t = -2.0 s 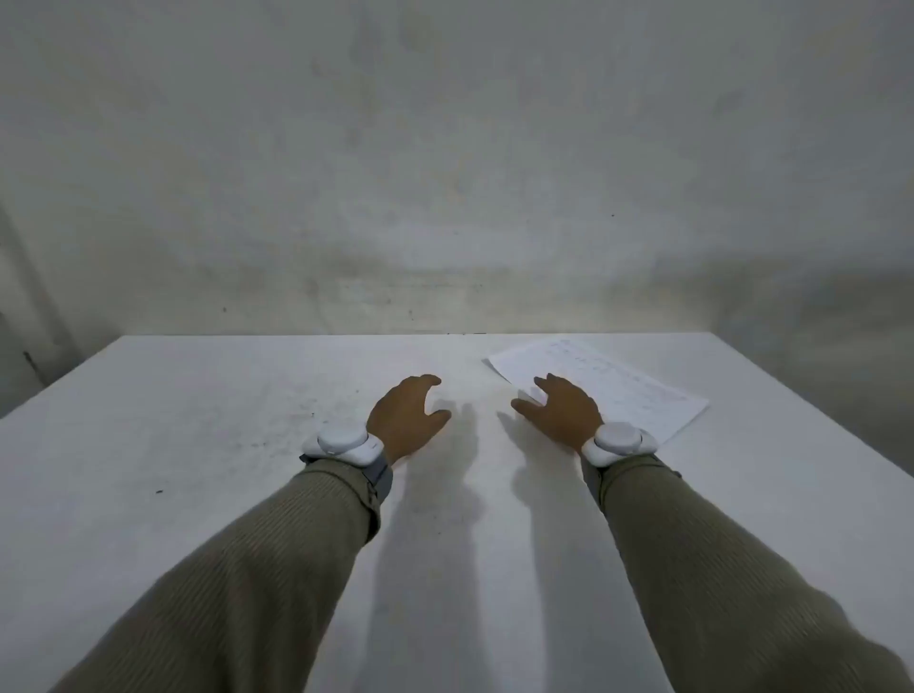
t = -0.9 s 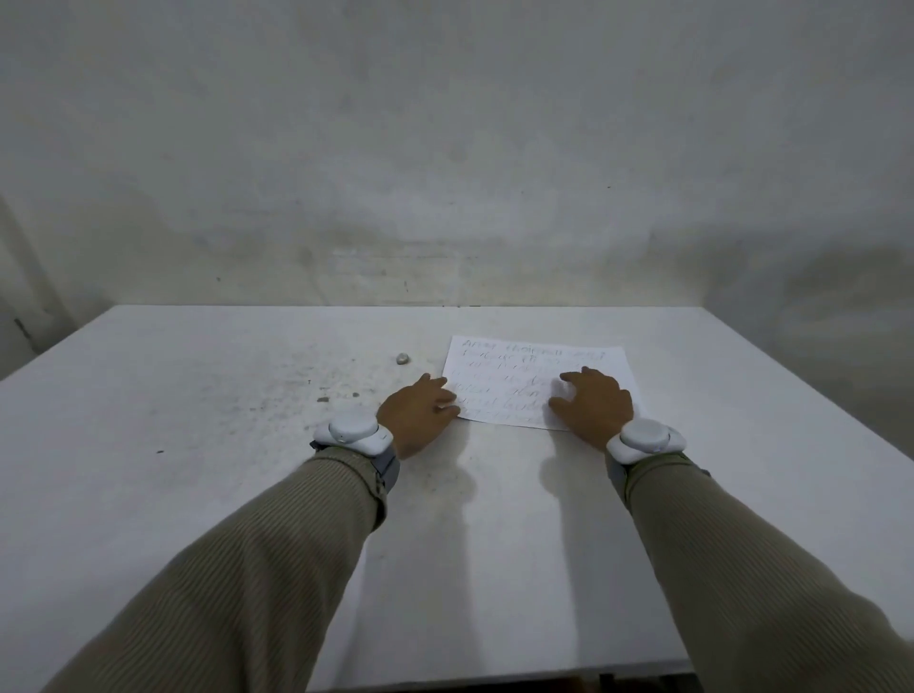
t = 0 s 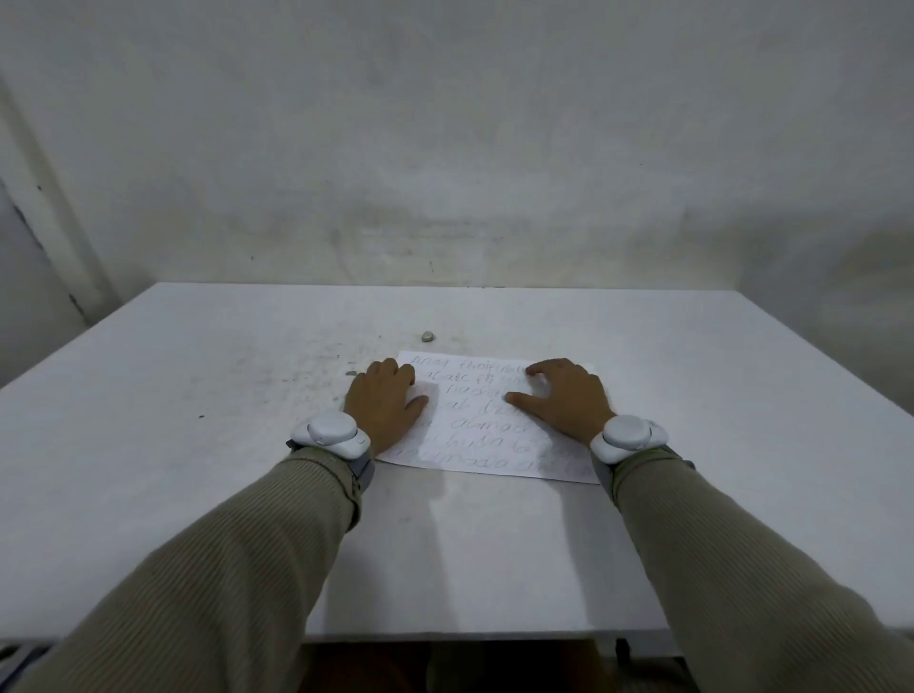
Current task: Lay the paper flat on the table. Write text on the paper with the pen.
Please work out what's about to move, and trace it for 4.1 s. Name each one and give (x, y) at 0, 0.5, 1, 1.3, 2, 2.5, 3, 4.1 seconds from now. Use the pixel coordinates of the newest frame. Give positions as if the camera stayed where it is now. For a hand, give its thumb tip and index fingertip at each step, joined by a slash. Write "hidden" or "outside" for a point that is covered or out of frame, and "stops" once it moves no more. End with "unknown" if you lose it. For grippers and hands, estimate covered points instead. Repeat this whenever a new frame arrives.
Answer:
white paper sheet with handwriting: (494, 414) (471, 404) stops
small gray eraser: (427, 337) (427, 337) (427, 337) hidden hidden hidden hidden (388, 360)
left hand: (420, 392)/(404, 386) (385, 394)/(378, 377) (376, 387)/(380, 384) (378, 390)/(385, 374) (378, 389)/(386, 372) (382, 384)/(387, 366) (388, 379)/(383, 389) (377, 385)/(374, 363)
right hand: (507, 394)/(528, 373) (511, 383)/(505, 363) (460, 334)/(452, 324) (436, 343)/(417, 329) (501, 343)/(488, 338) (548, 368)/(547, 361) (541, 372)/(535, 368) (394, 361)/(395, 363)

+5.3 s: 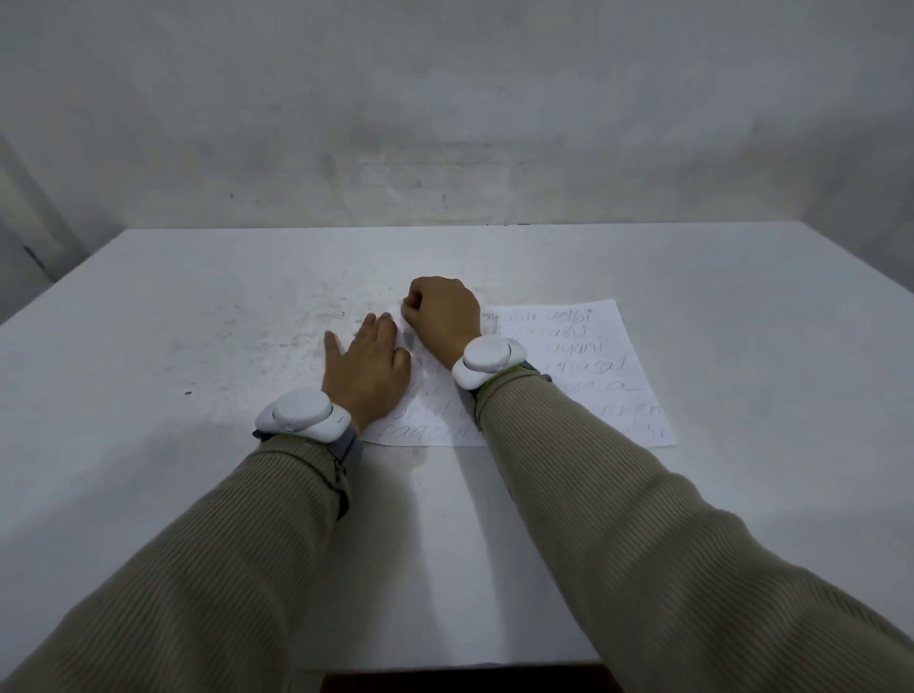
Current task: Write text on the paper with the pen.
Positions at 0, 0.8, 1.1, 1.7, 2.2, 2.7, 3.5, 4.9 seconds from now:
small gray eraser: hidden hidden (409, 313) (409, 312) (409, 310) (410, 311) (458, 289) hidden
right hand: (412, 302)/(410, 313) (416, 299)/(421, 310) (416, 314)/(423, 317) (420, 301)/(420, 309) (418, 306)/(417, 309) (419, 311)/(420, 311) (458, 291)/(467, 293) (443, 309)/(447, 313)

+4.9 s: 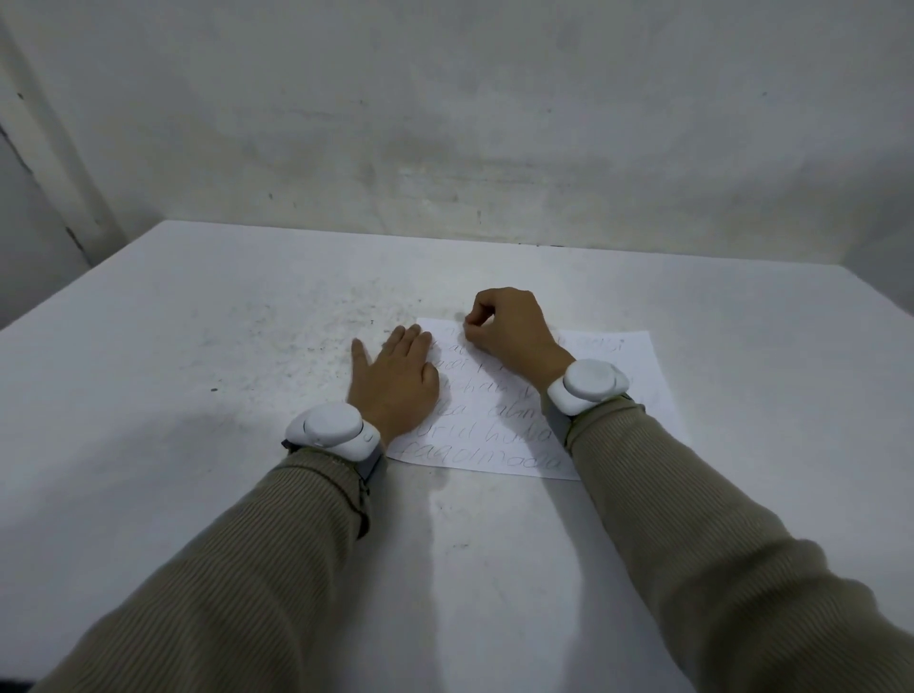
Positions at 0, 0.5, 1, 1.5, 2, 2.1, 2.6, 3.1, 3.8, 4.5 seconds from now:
small gray eraser: hidden (461, 329) (458, 329) (455, 329) (450, 330) (449, 330) (444, 326) (440, 323) (441, 333) (471, 336)
right hand: (472, 327)/(476, 331) (468, 331)/(474, 334) (474, 328)/(478, 333) (461, 330)/(467, 335) (467, 324)/(469, 330) (456, 332)/(460, 335) (459, 323)/(462, 328) (447, 324)/(448, 330) (447, 333)/(452, 338) (478, 336)/(483, 343)

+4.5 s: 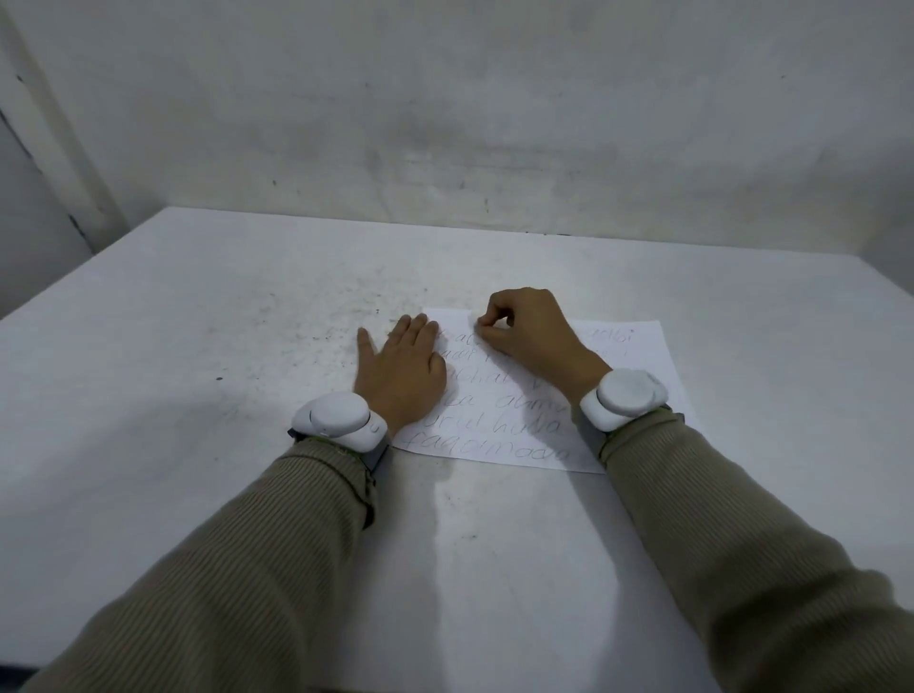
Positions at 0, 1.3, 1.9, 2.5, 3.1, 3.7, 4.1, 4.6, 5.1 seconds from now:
small gray eraser: (478, 326) (482, 325) (570, 323) (567, 327) (570, 326) (576, 317) (573, 317) (572, 328) (573, 327)
left hand: (430, 350)/(431, 318) (430, 350)/(431, 316) (427, 350)/(429, 318) (428, 349)/(427, 320) (426, 350)/(426, 318) (426, 349)/(426, 317) (427, 347)/(425, 320) (428, 346)/(422, 328) (494, 337)/(451, 311)
right hand: (485, 326)/(491, 333) (490, 330)/(492, 336) (575, 323)/(577, 329) (570, 332)/(581, 338) (573, 330)/(583, 335) (581, 322)/(588, 326) (579, 325)/(585, 329) (577, 332)/(588, 337) (578, 333)/(587, 331)

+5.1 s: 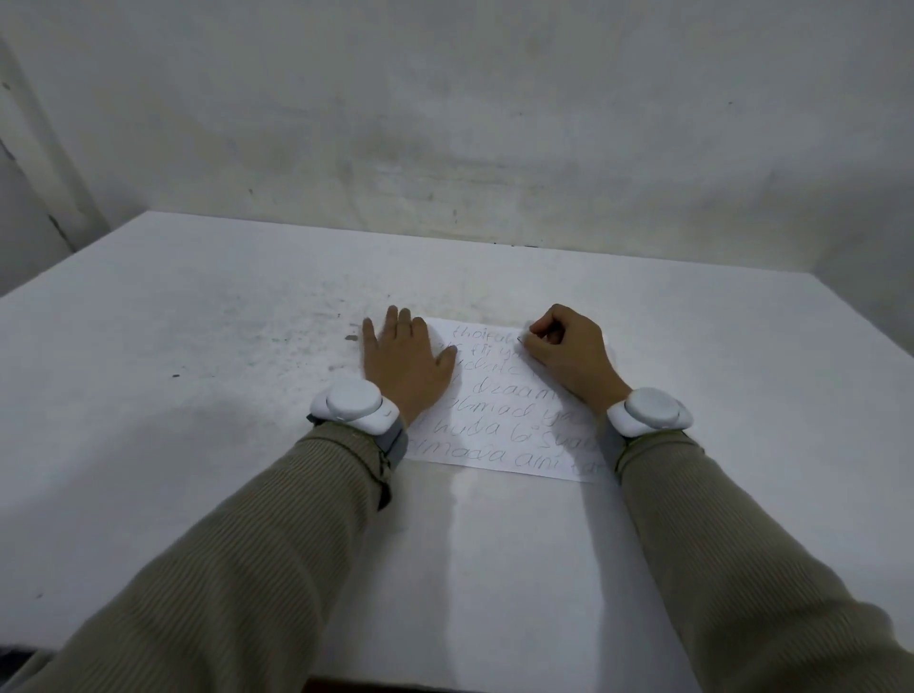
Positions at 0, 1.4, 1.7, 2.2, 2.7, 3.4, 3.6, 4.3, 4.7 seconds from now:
small gray eraser: (524, 334) (507, 328) (510, 326) (485, 337) (502, 333) (498, 328) (497, 328) (493, 323) (491, 323)
left hand: (448, 343)/(410, 317) (481, 361)/(430, 318) stops
right hand: (529, 340)/(536, 338) (513, 332)/(516, 341) (516, 328)/(519, 336) (494, 343)/(495, 346) (506, 336)/(509, 339) (503, 330)/(503, 336) stops

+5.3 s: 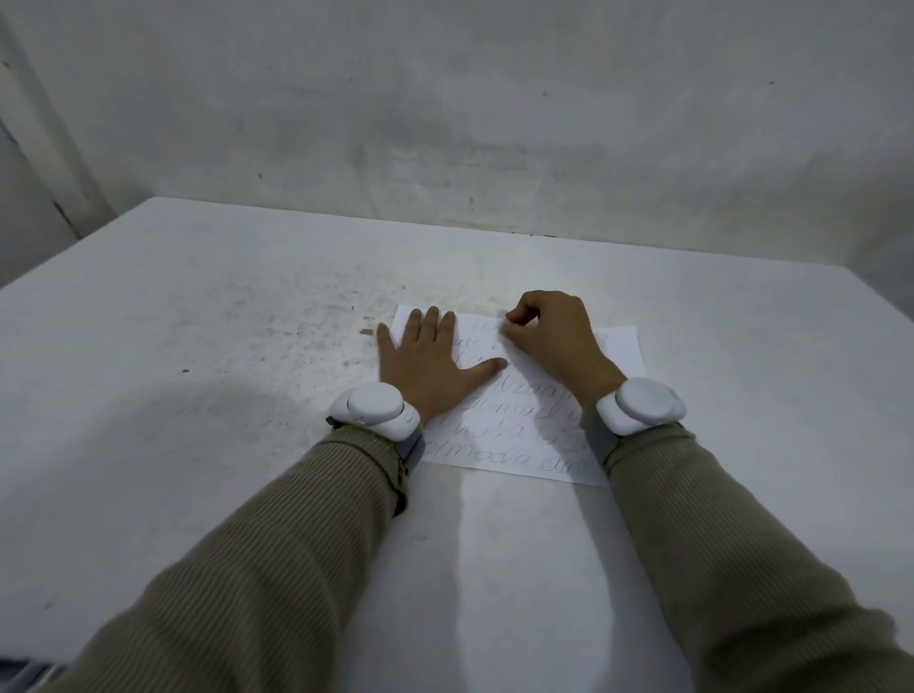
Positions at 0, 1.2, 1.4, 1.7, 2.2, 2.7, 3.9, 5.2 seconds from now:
small gray eraser: (504, 321) (486, 322) (497, 317) (492, 321) (473, 322) (471, 320) (489, 316) (480, 319)
right hand: (509, 322)/(512, 329) (491, 323)/(493, 329) (502, 317)/(505, 327) (496, 321)/(498, 328) (479, 324)/(480, 326) (476, 322)/(480, 325) (492, 319)/(498, 325) (487, 321)/(490, 326)

